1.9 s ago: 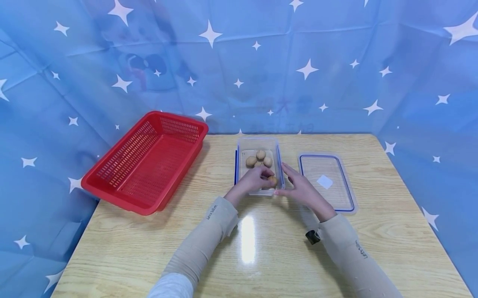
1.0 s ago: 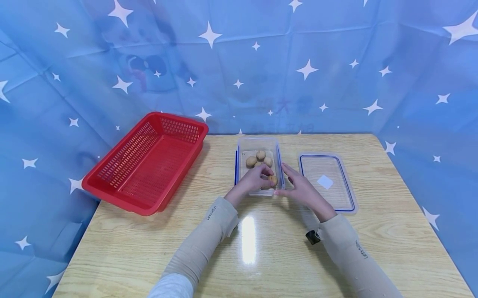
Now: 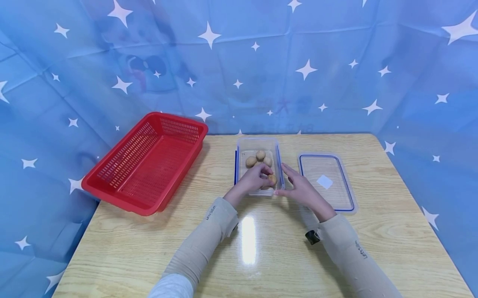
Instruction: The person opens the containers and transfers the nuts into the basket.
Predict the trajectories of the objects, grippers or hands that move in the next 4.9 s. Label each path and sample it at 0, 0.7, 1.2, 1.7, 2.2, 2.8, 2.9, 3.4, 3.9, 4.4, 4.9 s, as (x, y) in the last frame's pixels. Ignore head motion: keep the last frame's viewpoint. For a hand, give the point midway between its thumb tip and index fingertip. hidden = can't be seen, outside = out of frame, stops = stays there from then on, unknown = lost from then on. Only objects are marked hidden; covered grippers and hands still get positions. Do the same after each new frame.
brown walnut: (273, 179) (272, 174) (271, 168) (269, 163) (264, 157) (255, 149) (253, 147) (241, 139) (229, 134) (218, 131) (205, 128)
left hand: (279, 178) (279, 173) (278, 167) (276, 162) (270, 156) (262, 147) (259, 145) (246, 138) (234, 133) (222, 129) (209, 126)

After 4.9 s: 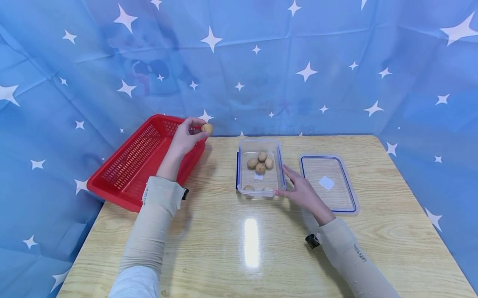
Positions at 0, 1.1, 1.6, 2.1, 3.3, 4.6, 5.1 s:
brown walnut: (207, 129) (181, 125) (173, 127) (169, 130) (174, 147) (178, 159) (176, 158)
left hand: (211, 128) (185, 123) (177, 125) (173, 129) (179, 146) (183, 155) (181, 152)

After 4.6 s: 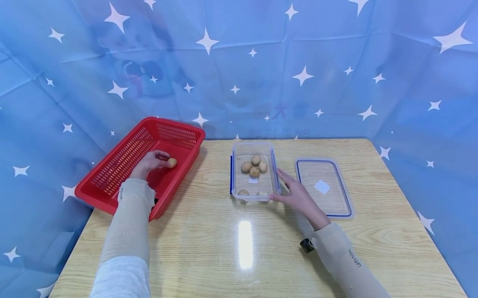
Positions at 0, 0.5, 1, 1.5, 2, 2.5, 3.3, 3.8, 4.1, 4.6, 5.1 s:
left hand: (177, 159) (175, 155) (172, 147) (174, 135) (181, 124) (196, 116) (224, 124) (243, 141) (252, 153) (267, 168) (273, 184)

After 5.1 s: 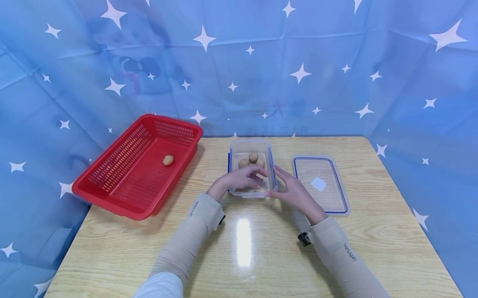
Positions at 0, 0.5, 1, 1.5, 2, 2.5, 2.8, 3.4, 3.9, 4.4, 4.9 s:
pale walnut: (261, 192) (264, 191) (264, 191) (264, 186) (260, 173) (254, 160) (248, 151) (228, 129) (201, 117) (179, 120) (165, 130)
left hand: (271, 181) (272, 191) (273, 191) (271, 184) (267, 172) (260, 158) (255, 150) (233, 129) (206, 116) (185, 118) (172, 130)

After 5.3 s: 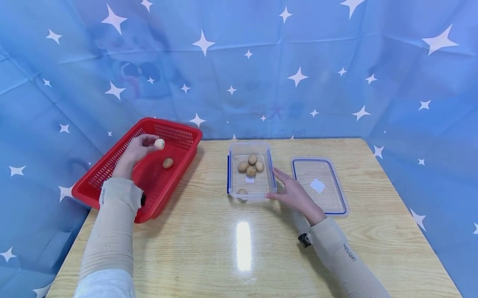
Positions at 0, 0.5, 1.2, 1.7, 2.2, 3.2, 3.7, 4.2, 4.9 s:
pale walnut: (159, 144) (159, 156) (164, 163) (168, 165) (169, 165) (163, 165) stops
left hand: (165, 142) (166, 155) (170, 161) (174, 164) (174, 162) (169, 143) (174, 131) (182, 120) (200, 116)

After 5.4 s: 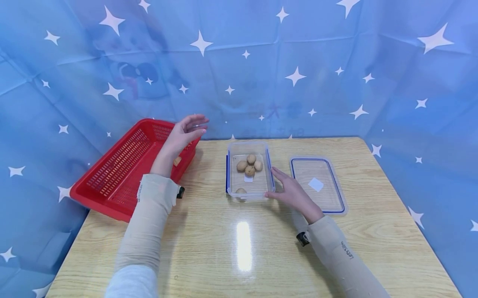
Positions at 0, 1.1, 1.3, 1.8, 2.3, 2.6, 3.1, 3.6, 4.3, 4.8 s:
brown walnut: (249, 171) (249, 171) (249, 171) (249, 171) (262, 179) (262, 178) (263, 179) (263, 177) (262, 171) (257, 157)
left hand: (211, 123) (242, 152) (248, 155) (259, 163) (269, 178) (270, 177) (272, 177) (272, 174) (270, 169) (264, 155)

